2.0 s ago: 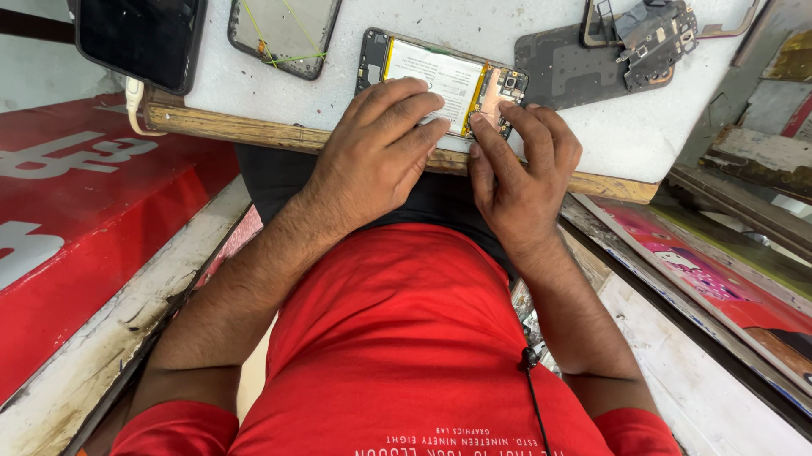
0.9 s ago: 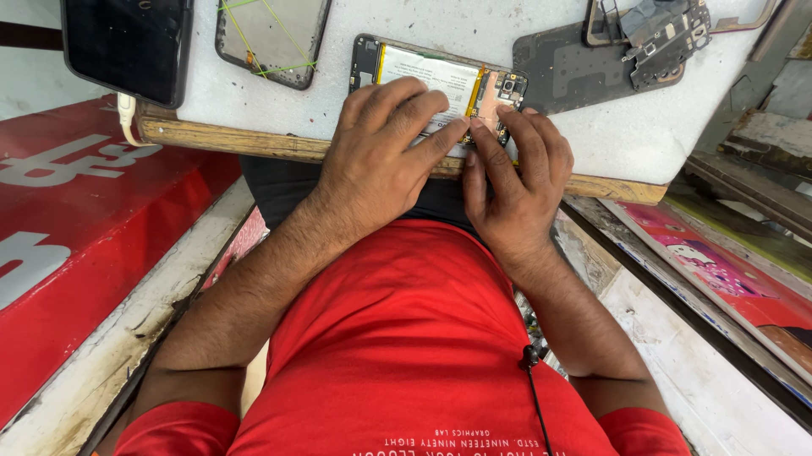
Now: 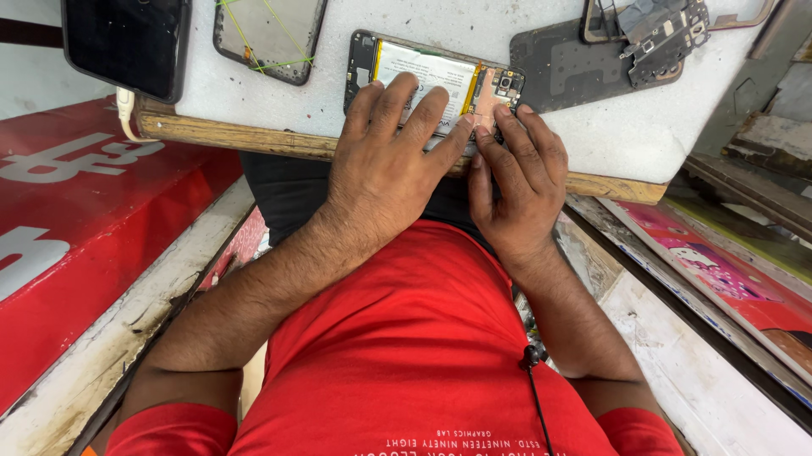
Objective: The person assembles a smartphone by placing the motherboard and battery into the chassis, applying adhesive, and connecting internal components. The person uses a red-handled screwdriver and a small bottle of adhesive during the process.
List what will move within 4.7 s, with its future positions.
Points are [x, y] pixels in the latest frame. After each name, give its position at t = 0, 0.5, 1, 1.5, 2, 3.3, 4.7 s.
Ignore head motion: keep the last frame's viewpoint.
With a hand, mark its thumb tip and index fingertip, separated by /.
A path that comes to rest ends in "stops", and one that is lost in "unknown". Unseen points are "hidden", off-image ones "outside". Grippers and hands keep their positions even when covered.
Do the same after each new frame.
opened smartphone chassis with battery: [433, 85] [432, 82] [432, 85] [432, 83] [433, 87] [431, 88] [427, 48]
left hand: [450, 150]/[458, 120] [446, 140]/[462, 108] [448, 145]/[462, 115] [449, 155]/[457, 110] [456, 118]/[475, 72] [317, 85]/[301, 93] [452, 119]/[429, 49]
right hand: [480, 153]/[480, 132] [482, 153]/[481, 131] [479, 150]/[480, 133] [479, 149]/[480, 132] [481, 146]/[482, 123] [506, 172]/[508, 172] [548, 172]/[547, 159]

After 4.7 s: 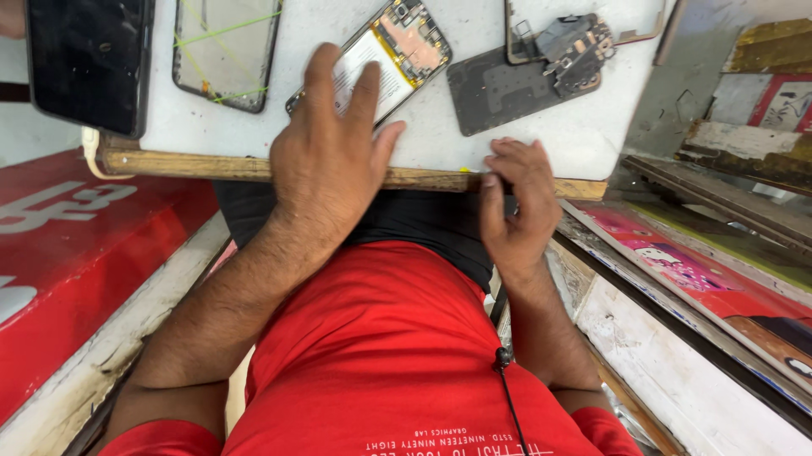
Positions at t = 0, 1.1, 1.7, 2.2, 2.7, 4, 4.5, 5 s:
black motherboard cover plate: [576, 52] [575, 122] [541, 118] [539, 121] [542, 124] [544, 118] stops
left hand: [401, 132]/[370, 71] [500, 104]/[501, 73] outside outside [481, 31]/[489, 16] unknown
right hand: [494, 175]/[490, 162] [608, 110]/[621, 92] [614, 121]/[597, 123] [600, 119]/[581, 121] [608, 121]/[587, 119] [597, 115]/[605, 105] stops

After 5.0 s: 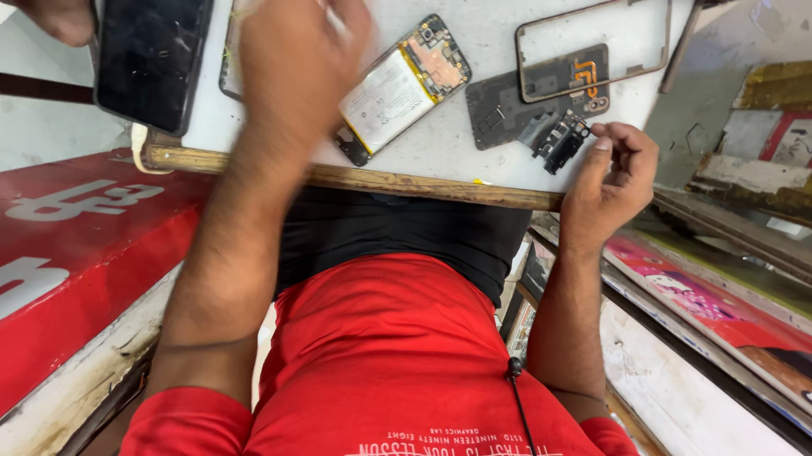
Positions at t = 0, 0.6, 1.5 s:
right hand: [608, 142]/[615, 131] [606, 140]/[608, 128] [594, 142]/[596, 128]

